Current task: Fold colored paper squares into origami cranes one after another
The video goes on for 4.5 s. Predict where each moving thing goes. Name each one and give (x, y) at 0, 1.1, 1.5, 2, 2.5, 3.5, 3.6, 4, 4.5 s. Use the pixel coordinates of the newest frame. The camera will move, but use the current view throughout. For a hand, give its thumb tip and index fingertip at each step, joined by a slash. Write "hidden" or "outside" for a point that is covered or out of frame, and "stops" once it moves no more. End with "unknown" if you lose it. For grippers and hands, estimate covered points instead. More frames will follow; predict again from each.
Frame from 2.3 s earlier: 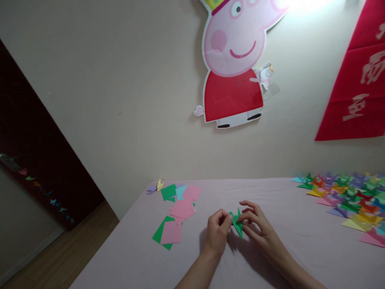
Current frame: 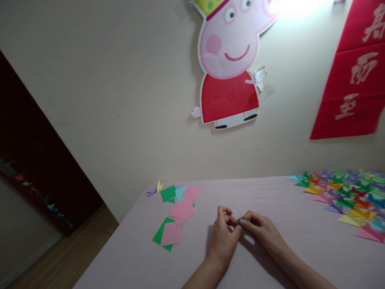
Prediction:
green origami crane: (239, 221) (239, 221) (241, 221) (241, 218) (242, 217) (246, 224) (256, 231) outside outside
left hand: (240, 227)/(233, 215) (246, 229)/(245, 234) (247, 228)/(243, 236) (240, 220)/(240, 230) (240, 222)/(241, 230) (241, 223)/(246, 228) stops
right hand: (239, 220)/(243, 227) (243, 216)/(249, 229) (242, 219)/(247, 227) (244, 214)/(249, 222) (248, 213)/(247, 215) (251, 226)/(252, 232) (264, 232)/(265, 237) outside outside

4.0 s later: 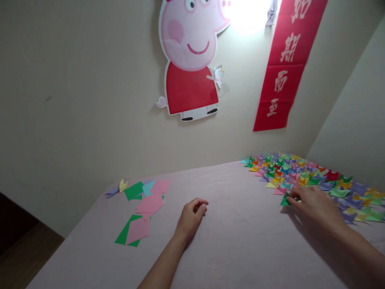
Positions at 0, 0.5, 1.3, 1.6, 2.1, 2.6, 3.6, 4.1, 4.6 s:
pink paper square: (150, 205) (150, 205) (150, 205) (150, 205) (150, 205) (153, 204) (209, 215) stops
left hand: (206, 205)/(209, 205) (206, 206)/(209, 206) (206, 206)/(209, 206) (201, 206)/(205, 203) (178, 206)/(179, 194) (153, 212)/(150, 206) (203, 230)/(209, 226) (202, 237)/(206, 224) (205, 236)/(208, 220)
right hand: (289, 197)/(292, 202) (289, 194)/(293, 201) (271, 184)/(272, 183) (217, 210)/(214, 215) (211, 212)/(211, 218) (213, 212)/(211, 217) (213, 222)/(216, 226) (212, 206)/(217, 213) (211, 206)/(212, 211)

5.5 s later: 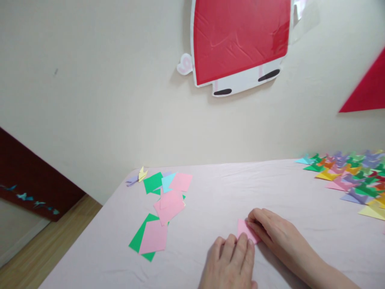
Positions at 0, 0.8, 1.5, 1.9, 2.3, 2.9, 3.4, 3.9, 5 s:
pink paper square: (247, 231) (248, 232) (250, 234) (249, 235) (246, 238) (255, 254) (257, 260) (247, 244) (247, 241)
left hand: (253, 276)/(251, 243) (270, 282)/(251, 244) (269, 285)/(243, 252) (256, 279)/(235, 262) (242, 274)/(229, 262) outside/(240, 236) outside/(256, 267) (263, 286)/(246, 257) (251, 257)/(253, 249)
right hand: (251, 221)/(253, 230) (251, 230)/(249, 232) (269, 234)/(257, 222) (278, 232)/(260, 217) (259, 233)/(251, 226) (258, 238)/(258, 253) (270, 273)/(268, 278) (254, 235)/(255, 238) (262, 236)/(257, 239)

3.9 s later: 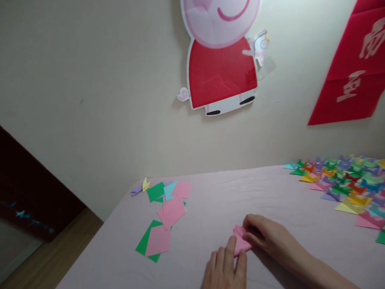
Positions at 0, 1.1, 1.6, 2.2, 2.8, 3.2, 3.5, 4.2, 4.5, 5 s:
pink paper square: (241, 241) (242, 239) (244, 239) (246, 241) (244, 241) (244, 241) (242, 241) (244, 241) (244, 246) (252, 251)
left hand: (255, 275)/(241, 252) (247, 254)/(247, 246) (245, 258)/(248, 247) (247, 259)/(246, 250) (258, 281)/(241, 252) (230, 269)/(228, 261) (244, 288)/(229, 261) (230, 264)/(228, 263) (230, 262)/(228, 263) (243, 267)/(238, 271)
right hand: (248, 233)/(248, 236) (254, 234)/(250, 237) (259, 240)/(255, 234) (270, 238)/(256, 227) (256, 242)/(248, 235) (250, 246)/(243, 234) (249, 252)/(237, 229) (257, 245)/(245, 233) (257, 240)/(245, 237) (259, 246)/(261, 258)

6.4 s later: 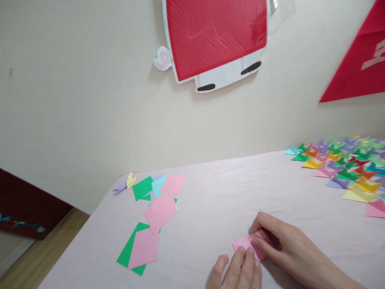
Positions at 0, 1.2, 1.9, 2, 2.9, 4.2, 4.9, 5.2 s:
pink paper square: (250, 245) (250, 246) (248, 246) (249, 244) (252, 249) (257, 276) (250, 281) (242, 273)
left hand: (256, 274)/(253, 264) (253, 272)/(252, 260) (251, 272)/(255, 257) (253, 273)/(255, 257) outside/(243, 270) (246, 268)/(245, 270) outside/(238, 258) outside/(250, 282)
right hand: (256, 238)/(260, 246) (257, 232)/(255, 241) (255, 237)/(253, 241) (254, 244)/(253, 245) (275, 254)/(251, 229) (274, 281)/(261, 280) (254, 265)/(267, 280) (246, 256)/(255, 266)

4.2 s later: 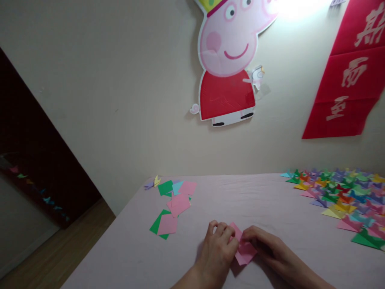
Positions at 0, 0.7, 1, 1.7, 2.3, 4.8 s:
pink paper square: (242, 246) (237, 247) (234, 246) (234, 247) (235, 248) (238, 247)
left hand: (236, 243)/(236, 245) (236, 262)/(231, 232) (238, 270)/(239, 253) (237, 267)/(239, 256) (239, 265)/(239, 256) (239, 263)/(237, 264)
right hand: (251, 243)/(244, 247) (240, 236)/(249, 250) (237, 236)/(243, 245) (237, 235)/(240, 242) (239, 235)/(239, 239) (241, 251)/(236, 242)

